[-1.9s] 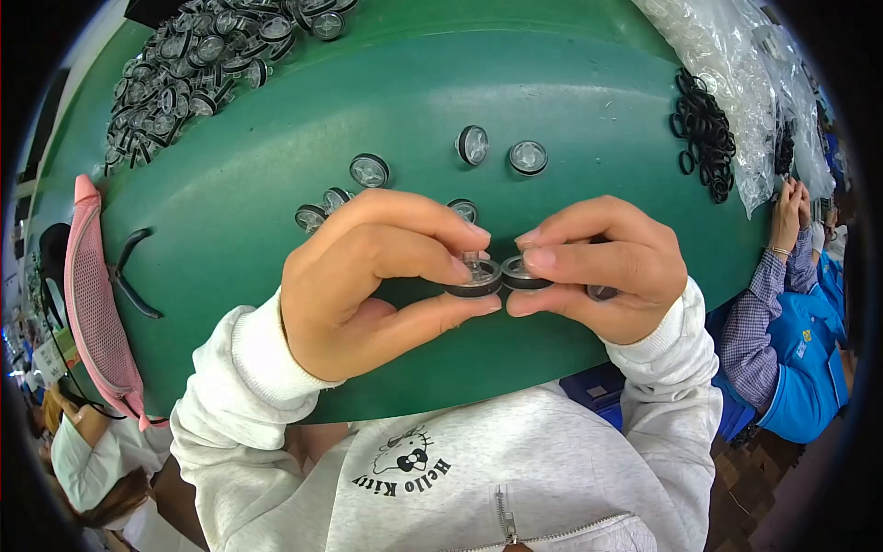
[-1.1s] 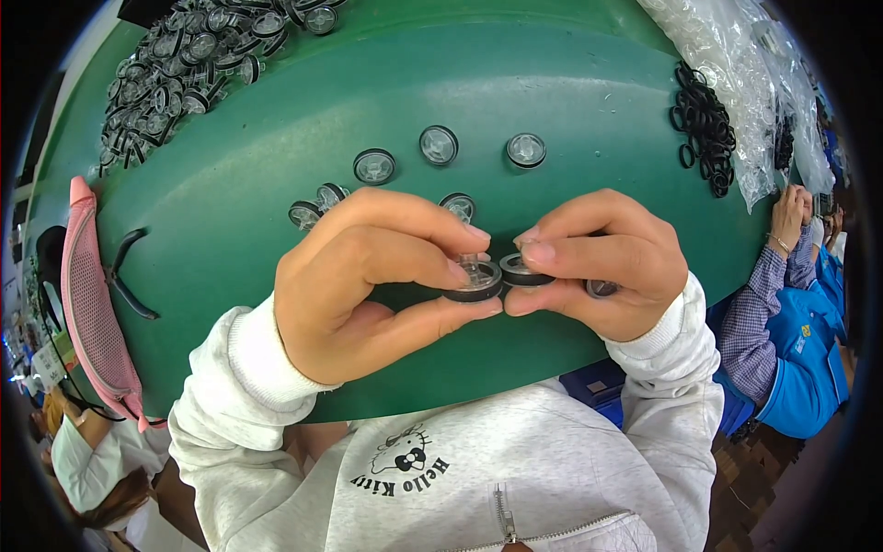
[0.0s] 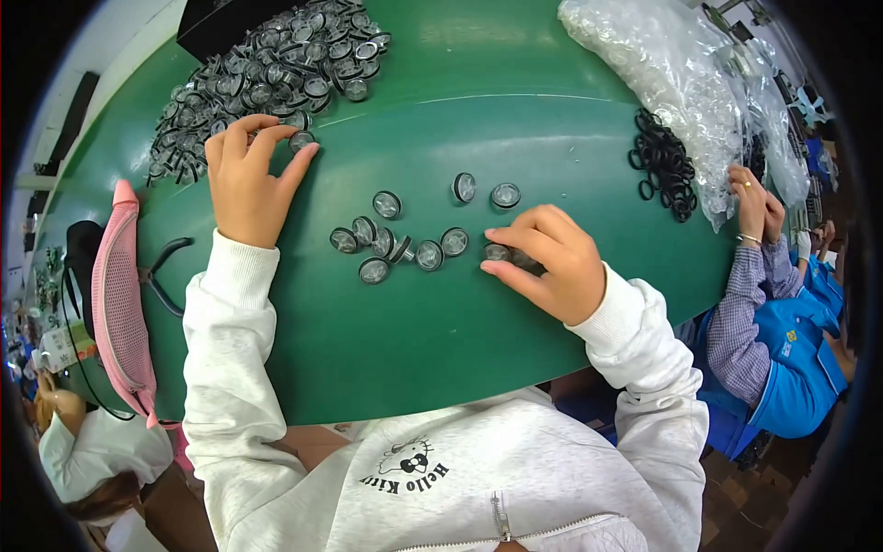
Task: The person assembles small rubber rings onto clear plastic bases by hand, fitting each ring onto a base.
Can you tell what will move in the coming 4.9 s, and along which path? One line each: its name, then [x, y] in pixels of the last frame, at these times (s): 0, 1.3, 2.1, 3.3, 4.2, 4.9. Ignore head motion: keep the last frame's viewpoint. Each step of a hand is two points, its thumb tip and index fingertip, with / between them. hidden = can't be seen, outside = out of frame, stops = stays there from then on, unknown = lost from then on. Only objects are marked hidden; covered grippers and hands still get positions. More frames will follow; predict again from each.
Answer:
bunch of clear bases with black rings: [411, 239] [392, 176] [496, 150] [666, 330] hidden hidden
left hand: [309, 146]/[292, 126] [389, 129]/[412, 118] [504, 96]/[508, 105] [665, 342]/[669, 316] [565, 339]/[570, 320] [561, 418]/[567, 410]
right hand: [494, 264]/[497, 233] [397, 199]/[394, 159] [474, 181]/[485, 133] [669, 316]/[669, 304] [703, 247]/[695, 238] [720, 240]/[720, 230]

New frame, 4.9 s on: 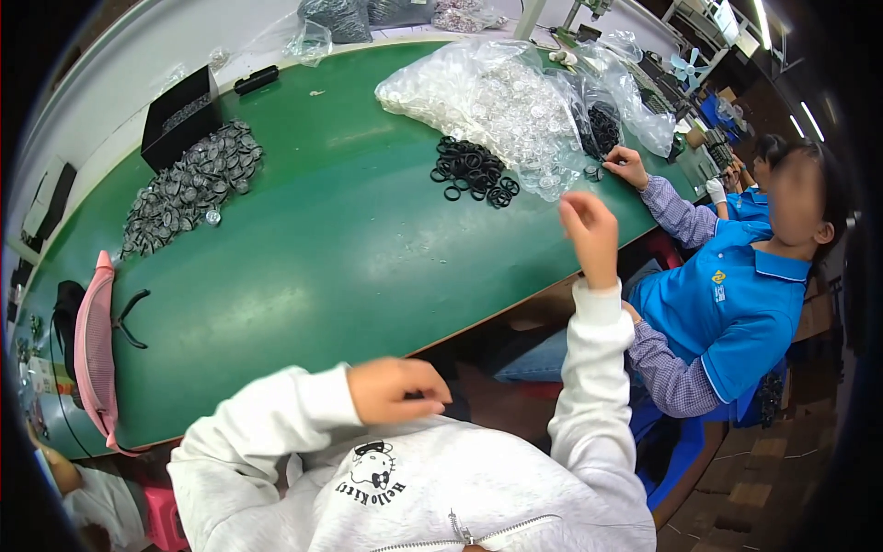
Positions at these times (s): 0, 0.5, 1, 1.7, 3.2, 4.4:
clear plastic base: hidden [496, 185] [348, 228] [337, 216] [341, 237] [353, 238]
black rubber ring: hidden hidden [470, 198] [365, 197] [352, 231] [354, 237]
left hand: [433, 407]/[442, 401] [363, 245]/[371, 236] [349, 238]/[350, 212] [339, 232]/[332, 204] [353, 264]/[330, 229] [348, 254]/[358, 225]
right hand: [564, 210]/[562, 203] [493, 196]/[500, 176] [471, 214]/[477, 202] [377, 188]/[365, 190] [358, 226]/[354, 217] [369, 237]/[365, 226]

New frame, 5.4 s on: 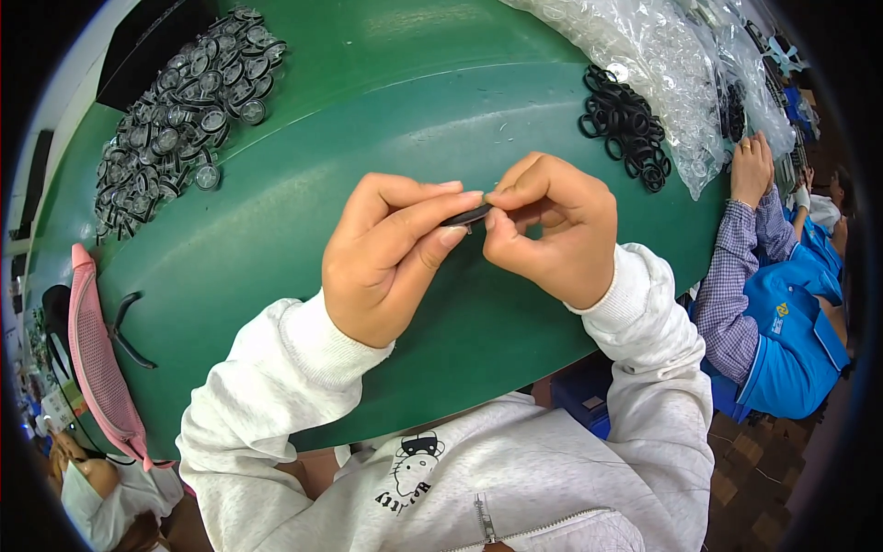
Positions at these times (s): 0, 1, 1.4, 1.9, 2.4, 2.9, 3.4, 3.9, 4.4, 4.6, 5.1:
clear plastic base: [466, 218] [465, 212] [473, 222] [482, 208] [498, 178] [505, 173] [489, 199] [482, 208] [483, 211] [483, 192] [494, 138]
black rubber ring: [466, 217] [465, 207] [472, 222] [479, 205] [494, 177] [502, 170] [488, 194] [482, 207] [483, 208] [483, 189] [494, 138]
clear base with black ring: [252, 112] [252, 112] [252, 112] [252, 112] [253, 115] [366, 118] [429, 206] [433, 212] [435, 214] [379, 140] hidden
left hand: [453, 234]/[472, 199] [443, 228]/[455, 191] [459, 245]/[459, 205] [460, 238]/[461, 188] [257, 113]/[241, 107] [353, 134]/[359, 90] [435, 237]/[428, 183] [451, 241]/[426, 208] [453, 243]/[430, 207] [398, 159]/[372, 128] [253, 117]/[250, 98]
right hand: [485, 229]/[486, 208] [482, 234]/[476, 203] [487, 243]/[485, 210] [490, 220]/[488, 181] [496, 197]/[497, 159] [502, 192]/[506, 151] [489, 225]/[494, 182] [481, 238]/[489, 197] [479, 239]/[489, 197] [473, 219]/[490, 182] [508, 139]/[524, 120]

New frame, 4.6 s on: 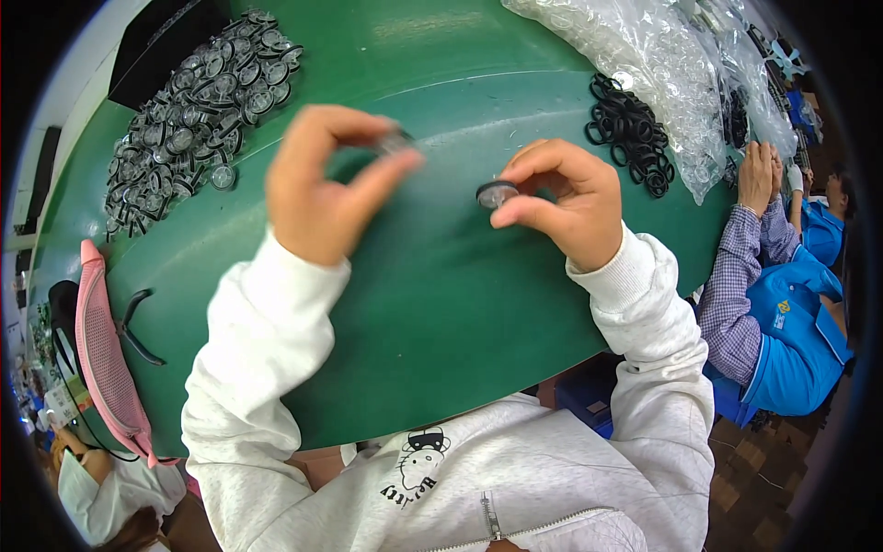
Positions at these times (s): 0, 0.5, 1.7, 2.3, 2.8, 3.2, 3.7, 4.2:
clear plastic base: [497, 195] [505, 143] stops
black rubber ring: [497, 192] [505, 143] stops
clear base with black ring: [397, 142] hidden [265, 121] stops
clear plastic base: hidden hidden [456, 167] [454, 153] [450, 179] [457, 161] [468, 176] [480, 164]
black rubber ring: hidden hidden hidden [522, 140] [495, 173] [513, 176] [506, 187] [490, 177]
left hand: [415, 161]/[390, 131] [268, 117]/[265, 99] [462, 193]/[461, 146] [464, 187]/[463, 138] [470, 201]/[469, 142] [471, 190]/[466, 138] [460, 196]/[465, 143] [468, 188]/[479, 151]
right hand: [487, 221]/[503, 185] [520, 144]/[535, 126] [579, 135]/[590, 132] [535, 141]/[522, 139] [513, 167]/[494, 157] [523, 174]/[511, 150] [519, 192]/[512, 167] [501, 183]/[500, 161]

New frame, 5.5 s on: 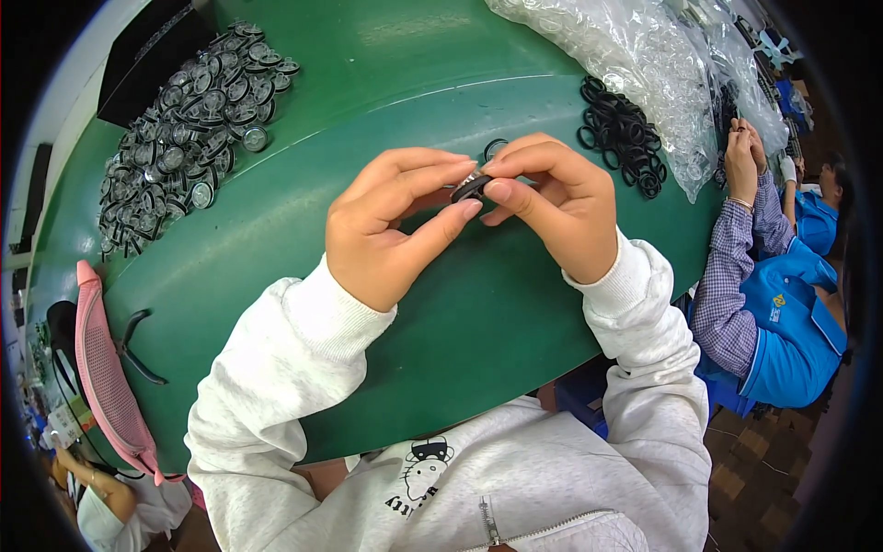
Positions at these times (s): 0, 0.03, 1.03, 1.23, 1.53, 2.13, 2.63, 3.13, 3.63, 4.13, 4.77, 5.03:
clear plastic base: [469, 185] [468, 185] [489, 223] [487, 202] [484, 202] [483, 195] [459, 160] [474, 158] stops
black rubber ring: [472, 189] [471, 189] [489, 227] [487, 205] [484, 200] [482, 192] [459, 160] [474, 158] stops
clear plastic base: hidden hidden hidden hidden hidden hidden hidden hidden [684, 84] [465, 221] [455, 207] [446, 193]
black rubber ring: hidden hidden hidden hidden hidden hidden hidden hidden hidden hidden [526, 148] [489, 202]
left hand: [462, 215]/[470, 172] [463, 215]/[470, 173] [474, 255]/[478, 224] [472, 234]/[471, 201] [461, 226]/[459, 198] [465, 213]/[459, 182] [441, 171]/[448, 146] [452, 174]/[459, 145] [455, 171]/[458, 144] [449, 240]/[459, 210] [449, 239]/[446, 184] [442, 233]/[439, 177]
right hand: [491, 202]/[489, 182] [490, 201]/[489, 180] [494, 242]/[496, 216] [491, 226]/[492, 199] [495, 223]/[488, 190] [493, 207]/[494, 180] [681, 102]/[675, 95] [669, 78]/[670, 77] [678, 90]/[687, 83] [489, 212]/[475, 202] [543, 164]/[531, 143] [506, 202]/[482, 184]

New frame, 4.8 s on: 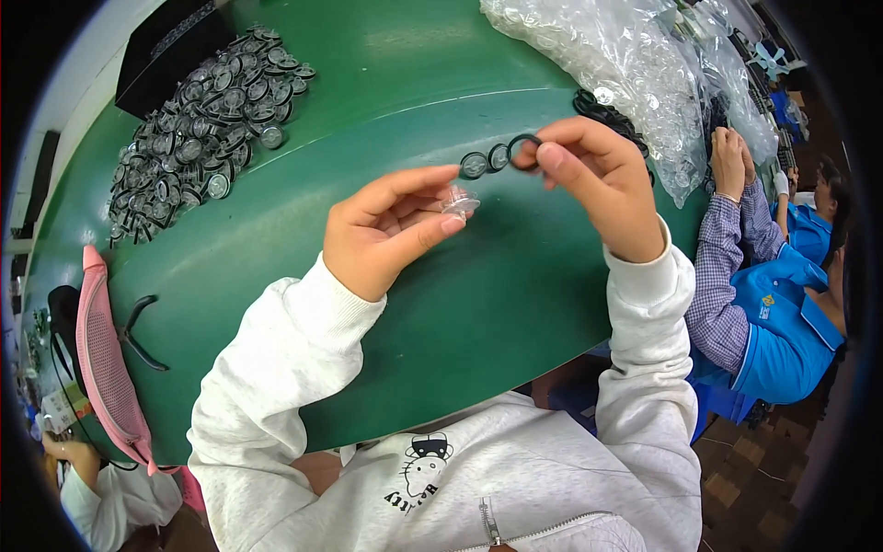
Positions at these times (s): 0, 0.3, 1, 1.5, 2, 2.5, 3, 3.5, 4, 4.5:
clear plastic base: [459, 204] [452, 191] [464, 191] [469, 196] [473, 201] [479, 224] [488, 236] [498, 260] [481, 238] [480, 238]
black rubber ring: [524, 152] [490, 198] [497, 180] [482, 202] [479, 205] [482, 229] [488, 241] [498, 260] [481, 236] [480, 239]
left hand: [453, 233]/[451, 183] [447, 227]/[446, 176] [454, 222]/[458, 178] [461, 228]/[465, 184] [463, 233]/[472, 194] [460, 249]/[482, 212] [465, 262]/[491, 234] [470, 288]/[499, 254] [461, 262]/[473, 231] [456, 260]/[467, 238]
right hand: [539, 166]/[528, 148] [505, 198]/[485, 182] [498, 212]/[495, 186] [492, 218]/[499, 198] [492, 217]/[499, 201] [489, 239]/[487, 205] [489, 250]/[490, 218] [500, 269]/[505, 242] [492, 244]/[492, 223] [494, 246]/[502, 234]

